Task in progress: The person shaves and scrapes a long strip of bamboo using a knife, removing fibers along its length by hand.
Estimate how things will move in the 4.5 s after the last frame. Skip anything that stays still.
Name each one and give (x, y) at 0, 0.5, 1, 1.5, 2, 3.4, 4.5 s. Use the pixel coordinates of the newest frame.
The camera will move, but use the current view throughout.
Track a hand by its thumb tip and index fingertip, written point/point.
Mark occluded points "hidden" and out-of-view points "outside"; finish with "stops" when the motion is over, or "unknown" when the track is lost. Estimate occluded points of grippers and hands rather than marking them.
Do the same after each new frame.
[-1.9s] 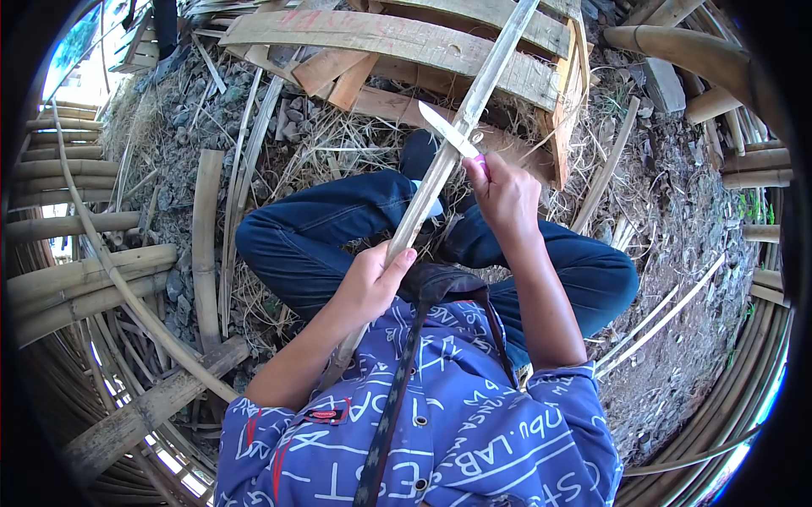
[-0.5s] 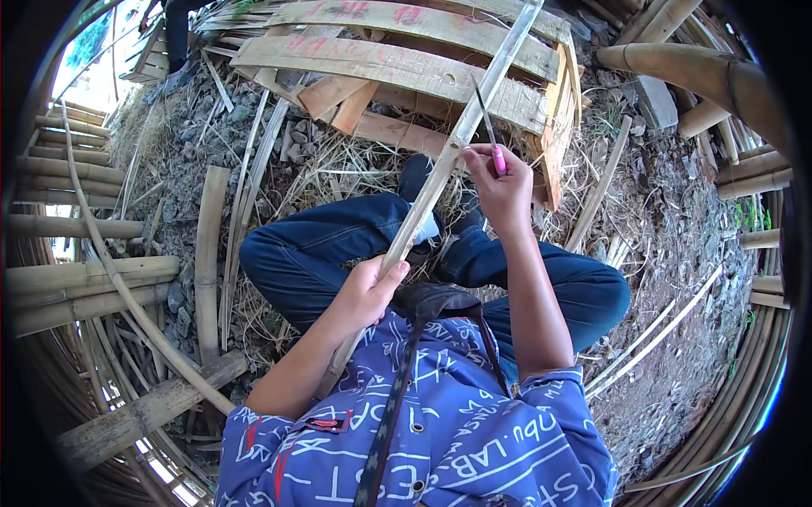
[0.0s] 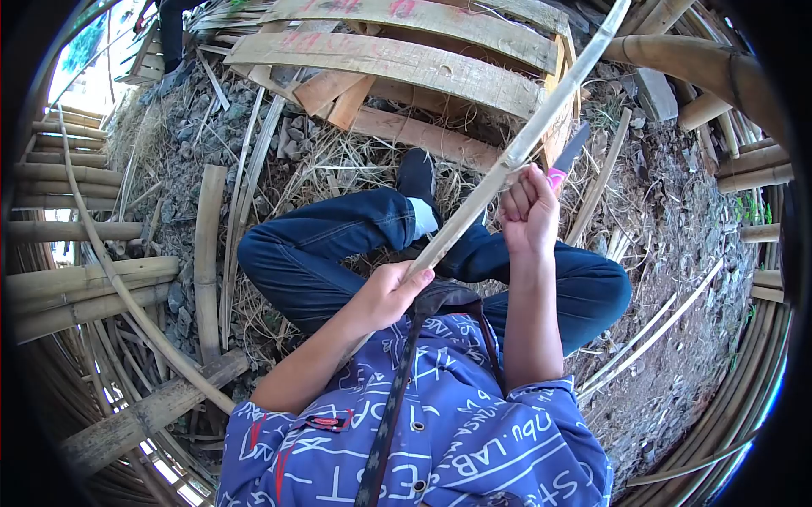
long pale bamboo strip: (477, 203) (452, 188) (456, 188) (458, 190) (454, 197) (449, 205) (444, 216)
knife with pink handle: (562, 165) (675, 200) (528, 208) (432, 217) (446, 202) (454, 224) (423, 239)
left hand: (431, 266)/(421, 285) (409, 257)/(399, 282) (418, 263)/(414, 274) (420, 264)/(426, 266) (416, 267)/(418, 265) (411, 274)/(395, 293) (415, 273)/(416, 285)
right hand: (531, 162)/(529, 172) (652, 175)/(649, 186) (526, 199)/(521, 227) (443, 232)/(463, 242) (452, 215)/(478, 221) (461, 235)/(462, 257) (426, 254)/(455, 254)

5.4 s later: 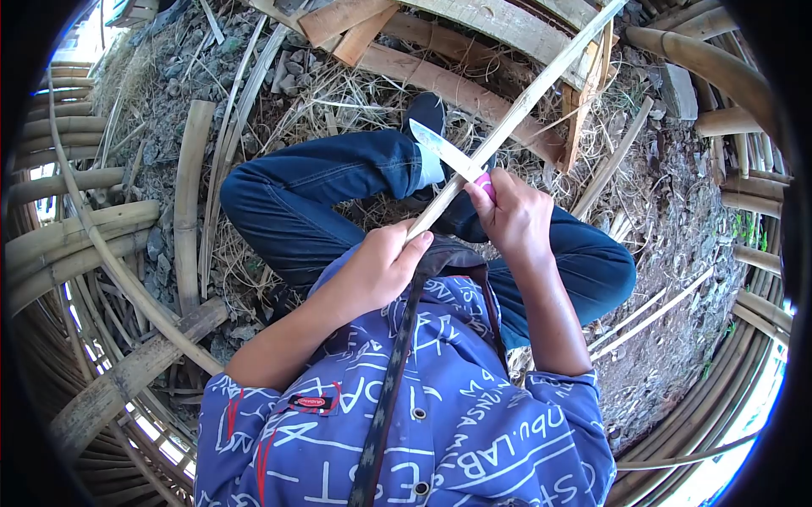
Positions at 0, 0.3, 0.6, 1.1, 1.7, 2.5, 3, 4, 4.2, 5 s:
long pale bamboo strip: (463, 175) (467, 174) (468, 174) (470, 170) (478, 161) (481, 149) (474, 159) (470, 169) stops
knife with pink handle: (463, 165) (489, 134) (495, 130) (496, 126) (594, 111) (506, 181) (435, 192) (468, 157) (471, 154) (510, 106)
right hand: (462, 184)/(494, 191) (492, 153)/(521, 169) (494, 150)/(522, 164) (496, 146)/(524, 161) (594, 128)/(590, 153) (519, 190)/(503, 219) (441, 211)/(472, 222) (470, 177)/(498, 189) (473, 173)/(502, 184) (509, 125)/(530, 140)

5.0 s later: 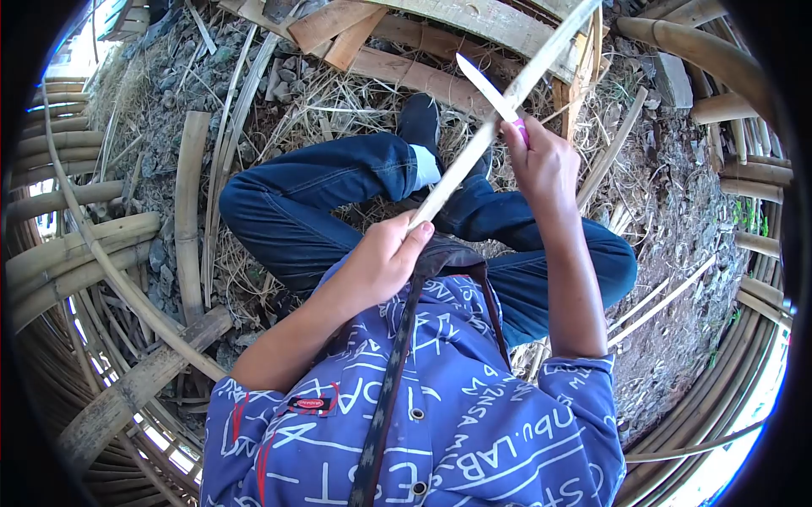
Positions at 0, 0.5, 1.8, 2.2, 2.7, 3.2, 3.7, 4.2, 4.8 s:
long pale bamboo strip: (462, 167) (455, 165) (467, 153) (464, 151) (460, 153) (456, 155) (454, 160) (440, 157) (445, 149)
knife with pink handle: (500, 104) (507, 106) (644, 105) (545, 167) (468, 151) (456, 160) (505, 107) (504, 91) (479, 113)
right hand: (500, 123)/(523, 137) (509, 107)/(516, 134) (603, 93)/(605, 111) (547, 153)/(535, 186) (476, 165)/(497, 180) (459, 175)/(490, 186) (504, 122)/(525, 139) (517, 97)/(498, 130) (483, 124)/(490, 146)

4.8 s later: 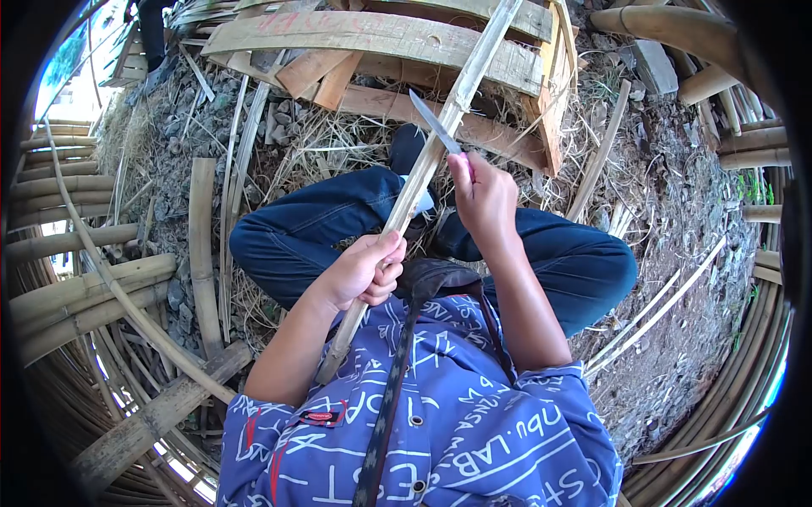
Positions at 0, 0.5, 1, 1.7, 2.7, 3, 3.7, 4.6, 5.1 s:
long pale bamboo strip: (417, 180) (431, 179) (428, 186) (417, 197) (415, 201) (425, 198) (420, 190) stops
knife with pink handle: (448, 141) (517, 103) (422, 207) (408, 213) (444, 154) (522, 109) (452, 166) (444, 171) (444, 152)
left hand: (393, 224)/(382, 258) (397, 237)/(382, 270) (400, 255)/(390, 265) (415, 280)/(388, 263) (412, 284)/(387, 265) (406, 303)/(380, 286) (406, 295)/(378, 276) stops
right hand: (451, 151)/(464, 170) (513, 117)/(511, 141) (429, 221)/(443, 240) (411, 226)/(445, 228) (442, 175)/(476, 182) (517, 123)/(526, 140) (451, 180)/(478, 192) (447, 186)/(469, 200) (444, 168)/(473, 175)

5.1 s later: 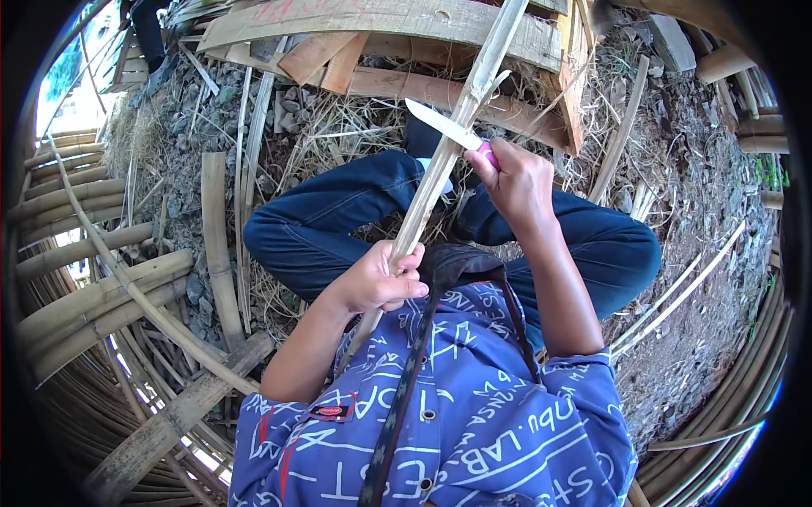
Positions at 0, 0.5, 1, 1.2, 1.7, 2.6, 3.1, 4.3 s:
long pale bamboo strip: (434, 179) (429, 181) (375, 190) (413, 177) (427, 174) (431, 176) (435, 178) (448, 178)
knife with pink handle: (462, 136) (459, 134) (542, 119) (483, 149) (541, 107) (457, 133) (463, 133) (473, 137)
left hand: (425, 289)/(396, 264) (423, 285)/(395, 261) (389, 278)/(358, 261) (403, 288)/(373, 266) (407, 300)/(377, 278) (426, 284)/(397, 266) (428, 280)/(399, 263) (438, 286)/(403, 267)
right hand: (462, 153)/(494, 159) (461, 150)/(496, 156) (541, 141)/(562, 159) (484, 169)/(513, 177) (545, 127)/(550, 142) (454, 150)/(483, 163) (462, 149)/(491, 162) (478, 153)/(495, 165)

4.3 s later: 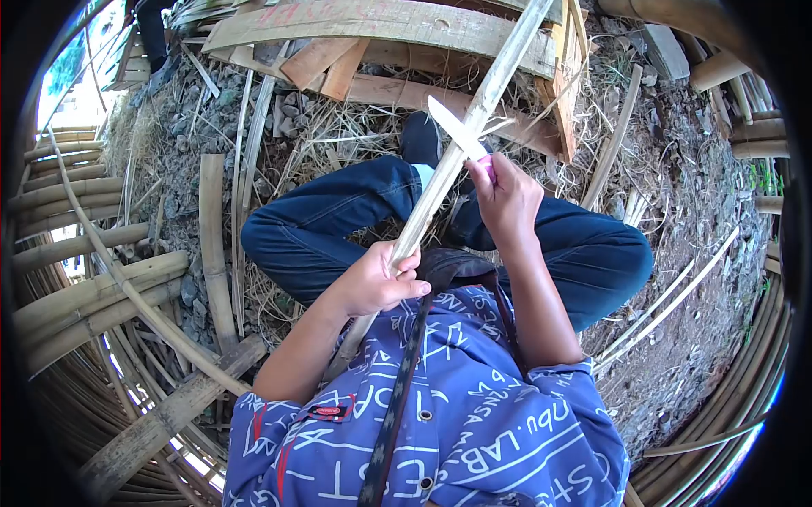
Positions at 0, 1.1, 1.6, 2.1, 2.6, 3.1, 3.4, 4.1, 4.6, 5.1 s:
long pale bamboo strip: (441, 180) (436, 180) (418, 179) (432, 185) (445, 190) (399, 179) (420, 183) (436, 176) (441, 164) (440, 168)
knife with pink handle: (467, 142) (466, 154) (525, 134) (471, 162) (457, 177) (558, 142) (492, 175) (487, 136) (522, 128) (523, 130)
left hand: (431, 285)/(397, 265) (401, 237)/(390, 274) (389, 243)/(378, 280) unknown
right hand: (471, 157)/(488, 169) (468, 170)/(490, 179) (515, 152)/(524, 163) (478, 169)/(498, 179) (459, 195)/(488, 201) (555, 150)/(566, 166) (495, 192)/(504, 214) (489, 153)/(512, 171) (490, 132)/(475, 134) (480, 129)/(478, 142)

